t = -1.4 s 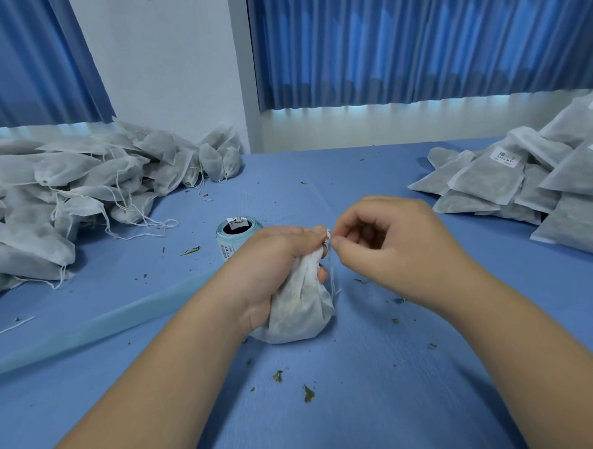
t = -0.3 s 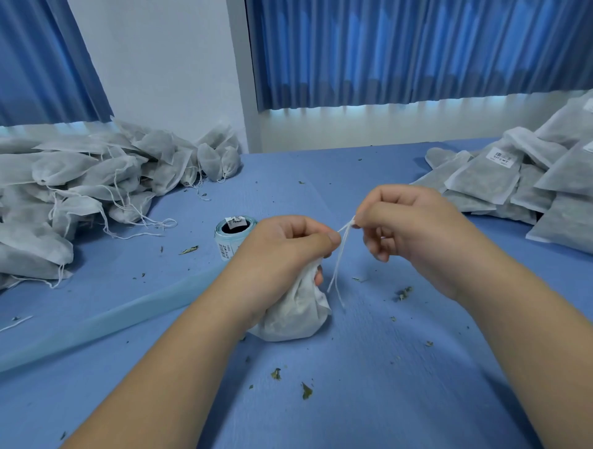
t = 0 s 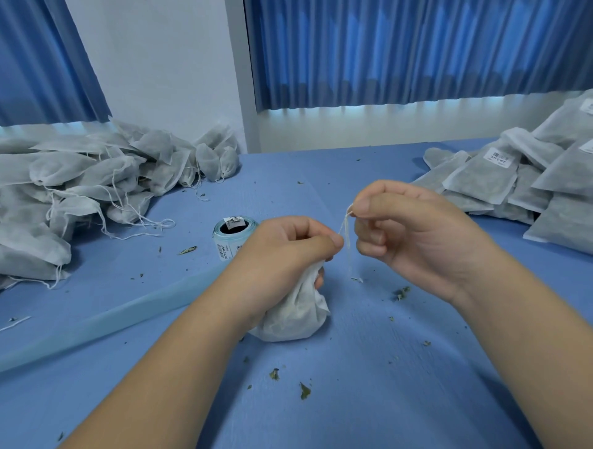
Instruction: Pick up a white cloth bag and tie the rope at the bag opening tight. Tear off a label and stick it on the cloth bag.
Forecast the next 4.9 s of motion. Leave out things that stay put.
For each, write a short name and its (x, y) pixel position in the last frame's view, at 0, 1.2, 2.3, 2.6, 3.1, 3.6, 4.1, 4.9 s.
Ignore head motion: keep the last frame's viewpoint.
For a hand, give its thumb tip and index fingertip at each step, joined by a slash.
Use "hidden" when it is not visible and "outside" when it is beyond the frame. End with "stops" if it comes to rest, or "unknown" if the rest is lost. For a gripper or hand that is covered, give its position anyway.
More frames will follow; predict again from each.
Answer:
white drawstring cloth bag: (295, 309) (304, 300) (341, 288) (327, 273) (321, 267) (208, 307) (187, 315) (188, 324)
left hand: (341, 241)/(339, 255) (322, 225)/(322, 238) (363, 255)/(340, 259) (332, 224)/(320, 245) (323, 227)/(320, 248) (199, 263)/(202, 280) (166, 272)/(156, 298) (169, 278)/(160, 301)
right hand: (350, 218)/(360, 217) (347, 246)/(391, 233) (379, 175)/(410, 184) (323, 246)/(339, 244) (332, 241)/(318, 244) (299, 262)/(284, 253) (235, 265)/(218, 249) (239, 263)/(235, 265)

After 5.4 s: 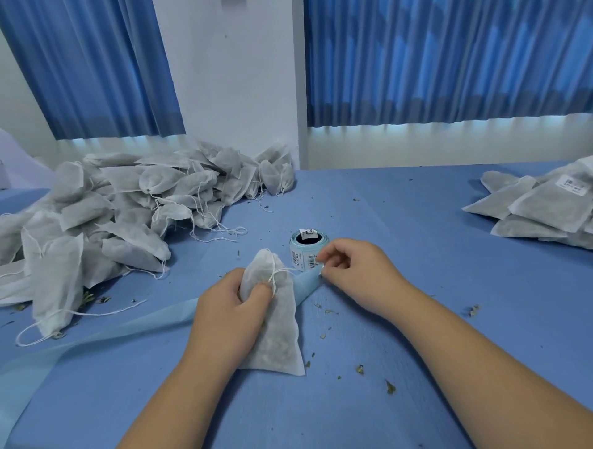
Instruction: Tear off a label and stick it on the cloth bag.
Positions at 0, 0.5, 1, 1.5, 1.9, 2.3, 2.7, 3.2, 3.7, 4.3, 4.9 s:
white drawstring cloth bag: (276, 318) (274, 317) (284, 315) (354, 343) (349, 338) (340, 336) (333, 333) (348, 340) (354, 341) (504, 246) outside
white barcode label: (317, 264) (341, 282) (345, 254) (362, 254) (343, 259) (332, 285) (331, 288) (344, 305) (356, 297) (503, 216) outside
left hand: (260, 278)/(256, 297) (261, 277)/(250, 298) (277, 271)/(281, 281) (346, 284)/(350, 303) (343, 301)/(353, 304) (332, 298)/(350, 293) (332, 286)/(341, 288) (328, 274)/(337, 295) (335, 265)/(332, 300) (458, 193)/(464, 217) outside
right hand: (325, 269)/(317, 264) (351, 278)/(345, 272) (358, 261)/(337, 250) (373, 270)/(353, 261) (360, 262)/(347, 262) (356, 285)/(335, 284) (351, 290)/(327, 287) (325, 298)/(339, 266) (342, 311)/(338, 278) (491, 269)/(485, 248) outside

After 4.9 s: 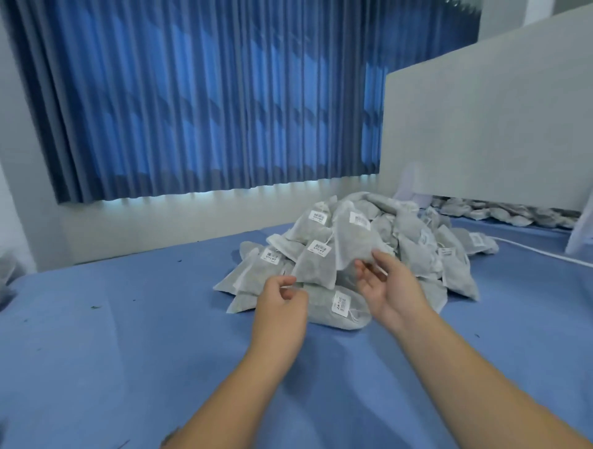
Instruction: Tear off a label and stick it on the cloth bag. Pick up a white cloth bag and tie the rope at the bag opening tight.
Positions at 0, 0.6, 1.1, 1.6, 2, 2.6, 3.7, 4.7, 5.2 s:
white drawstring cloth bag: (357, 237) (382, 246) hidden hidden hidden hidden hidden hidden hidden
white barcode label: (359, 220) (386, 229) hidden hidden hidden hidden hidden hidden hidden
left hand: (300, 290)/(300, 277) (229, 304)/(240, 294) outside outside outside outside outside (2, 365)/(12, 364) (7, 409)/(32, 426)
right hand: (367, 253)/(364, 253) (296, 275)/(292, 275) (61, 387)/(39, 381) outside outside outside outside (77, 355)/(49, 386) (98, 330)/(78, 345)

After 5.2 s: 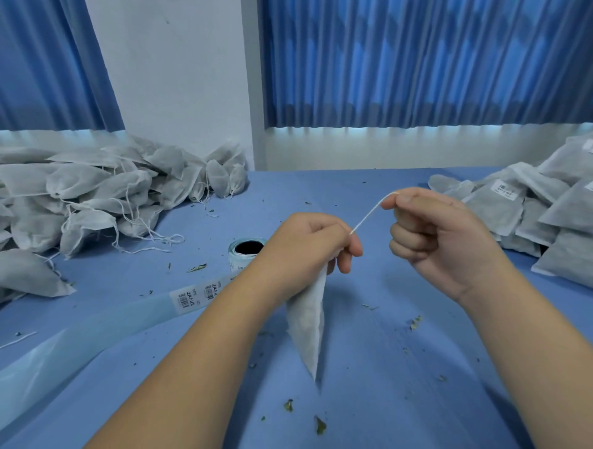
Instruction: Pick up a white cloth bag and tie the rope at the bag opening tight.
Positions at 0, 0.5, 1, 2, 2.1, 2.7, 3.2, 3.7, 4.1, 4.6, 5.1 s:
white drawstring cloth bag: (308, 313) (312, 310) (315, 311) (297, 322) (283, 323) (281, 319) (285, 319) (290, 328) (300, 333) (296, 322) (298, 314)
left hand: (343, 241)/(363, 260) (337, 229)/(357, 253) (347, 237)/(339, 247) (360, 251)/(358, 270) (361, 251)/(358, 272) (354, 260)/(353, 269) (345, 248)/(339, 259) (346, 250)/(338, 264) (346, 251)/(344, 264) (350, 243)/(351, 260) (349, 247)/(350, 259)
right hand: (395, 204)/(387, 210) (363, 239)/(357, 256) (358, 269)/(344, 266) (362, 253)/(354, 263) (358, 254)/(353, 262) (353, 268)/(353, 272) (353, 258)/(354, 256) (352, 257)/(342, 256) (353, 263)/(346, 266) (353, 253)/(350, 250) (349, 248)/(350, 247)

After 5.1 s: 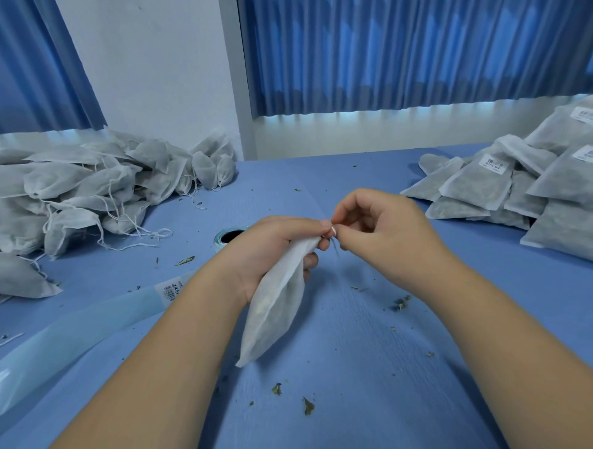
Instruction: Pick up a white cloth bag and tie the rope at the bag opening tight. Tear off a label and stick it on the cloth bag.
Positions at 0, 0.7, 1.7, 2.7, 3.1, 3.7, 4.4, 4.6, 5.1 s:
white drawstring cloth bag: (276, 298) (280, 302) (304, 307) (320, 263) (190, 309) (133, 342) (136, 345) (135, 345) (138, 340)
white barcode label: (170, 291) (170, 291) (170, 291) (170, 291) hidden hidden (169, 309) (171, 314) (199, 297)
left hand: (332, 230)/(333, 241) (327, 228)/(322, 237) (348, 227)/(356, 267) (314, 233)/(327, 244) (179, 271)/(168, 294) (97, 308)/(86, 331) (99, 310)/(92, 332) (100, 309)/(89, 334) (105, 303)/(100, 326)
right hand: (333, 231)/(333, 229) (341, 225)/(348, 235) (391, 188)/(398, 196) (329, 246)/(305, 244) (280, 259)/(258, 256) (157, 303)/(148, 299) (189, 299)/(170, 292) (191, 307)/(177, 297) (218, 293)/(197, 273)

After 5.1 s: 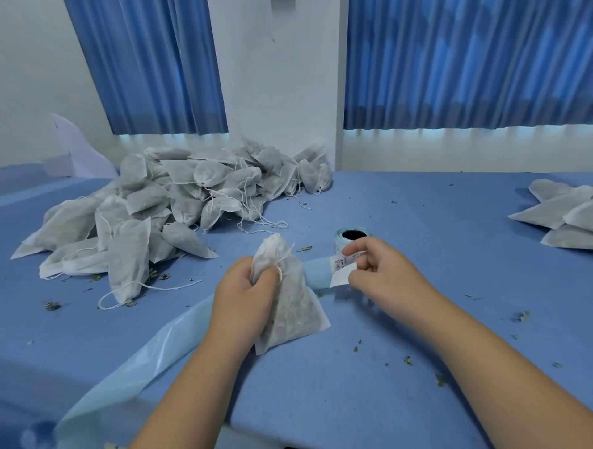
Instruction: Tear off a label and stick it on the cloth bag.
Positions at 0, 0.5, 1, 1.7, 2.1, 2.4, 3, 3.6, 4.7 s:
white drawstring cloth bag: (289, 300) (342, 295) (397, 326) (378, 332) (377, 321) (400, 319) (503, 322) outside outside
white barcode label: (343, 275) (410, 240) (383, 248) (373, 278) (371, 288) (391, 292) (497, 288) outside outside
left hand: (270, 267)/(264, 283) (319, 262)/(315, 276) (376, 293)/(382, 288) (367, 293)/(378, 280) (358, 285)/(366, 270) (370, 289)/(376, 266) (443, 265)/(453, 280) outside (513, 199)/(520, 200)
right hand: (352, 275)/(341, 256) (412, 259)/(383, 234) (384, 259)/(375, 246) (385, 285)/(365, 285) (393, 303)/(353, 284) (375, 292)/(395, 277) (449, 291)/(437, 288) outside (521, 224)/(518, 224)

